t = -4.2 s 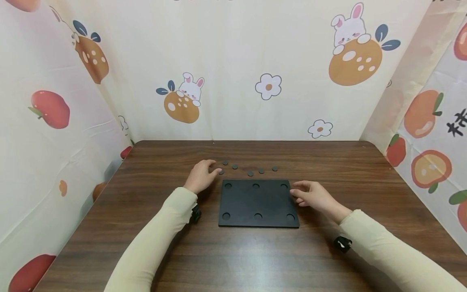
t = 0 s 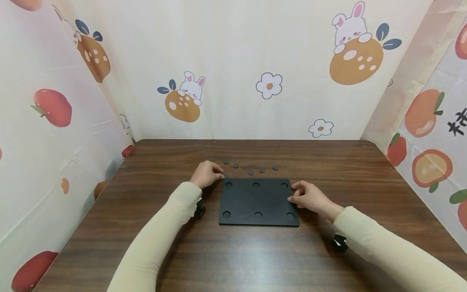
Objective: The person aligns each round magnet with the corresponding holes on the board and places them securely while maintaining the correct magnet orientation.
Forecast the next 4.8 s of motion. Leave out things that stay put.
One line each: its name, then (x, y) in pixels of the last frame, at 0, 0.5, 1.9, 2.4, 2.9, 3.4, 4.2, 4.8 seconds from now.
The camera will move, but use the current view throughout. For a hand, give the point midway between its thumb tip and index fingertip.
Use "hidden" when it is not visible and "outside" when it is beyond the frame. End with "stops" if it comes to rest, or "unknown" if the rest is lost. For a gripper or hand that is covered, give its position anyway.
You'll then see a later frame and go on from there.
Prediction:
small dark round magnet: (224, 175) (226, 175) (225, 176) (227, 178) (229, 182) stops
left hand: (224, 176) (225, 176) (224, 176) (226, 179) (228, 184) (229, 186) (229, 186) (231, 181)

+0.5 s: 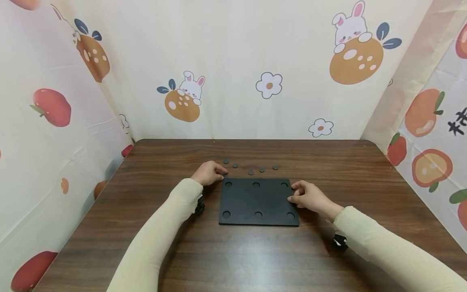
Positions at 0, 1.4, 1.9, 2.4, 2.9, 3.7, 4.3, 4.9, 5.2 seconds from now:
small dark round magnet: (225, 175) (225, 175) (227, 178) (229, 182) stops
left hand: (225, 176) (224, 176) (226, 179) (228, 184) (229, 186) (229, 186) (231, 181) (226, 163) (226, 158)

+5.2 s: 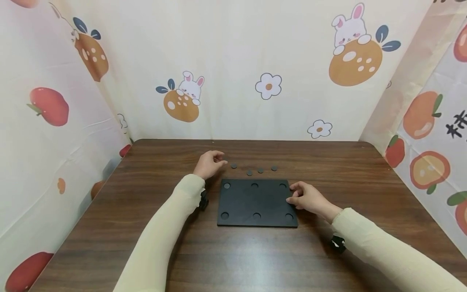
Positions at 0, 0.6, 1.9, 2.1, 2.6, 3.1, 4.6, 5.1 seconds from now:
small dark round magnet: (225, 162) (225, 162) (224, 162) (225, 163) (225, 164) (228, 167) (228, 184) (228, 192)
left hand: (225, 159) (227, 158) (226, 164) (226, 164) (226, 165) (228, 168) (228, 185) (227, 194)

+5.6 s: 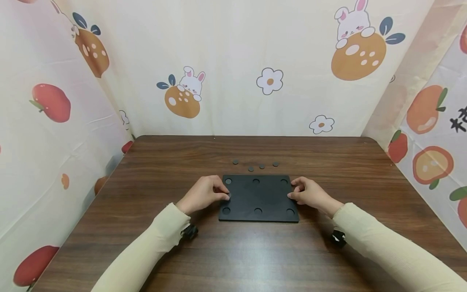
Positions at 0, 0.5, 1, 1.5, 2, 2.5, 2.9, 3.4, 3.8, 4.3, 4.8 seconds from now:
small dark round magnet: (228, 195) (228, 204) (226, 209) stops
left hand: (229, 198) (228, 207) (227, 213) (227, 214) (227, 214) (228, 214) (228, 214) (230, 211) (232, 196) (234, 174) (236, 160)

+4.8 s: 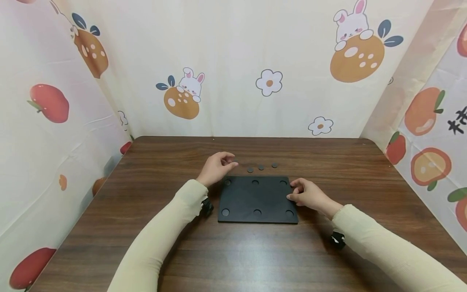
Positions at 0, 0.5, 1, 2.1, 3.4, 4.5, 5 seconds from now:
left hand: (236, 161) (236, 155) (236, 157) (235, 163) (235, 165) (238, 169) (241, 169)

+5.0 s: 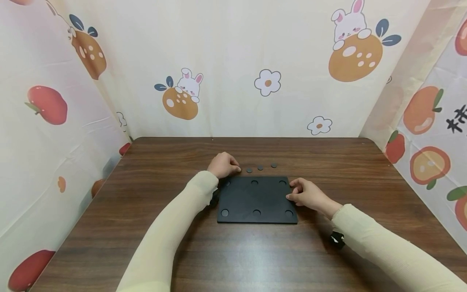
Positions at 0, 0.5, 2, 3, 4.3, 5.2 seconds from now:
small dark round magnet: (240, 168) (244, 169) (256, 180) stops
left hand: (240, 169) (245, 171) (256, 183) (256, 184) (246, 177) (226, 185)

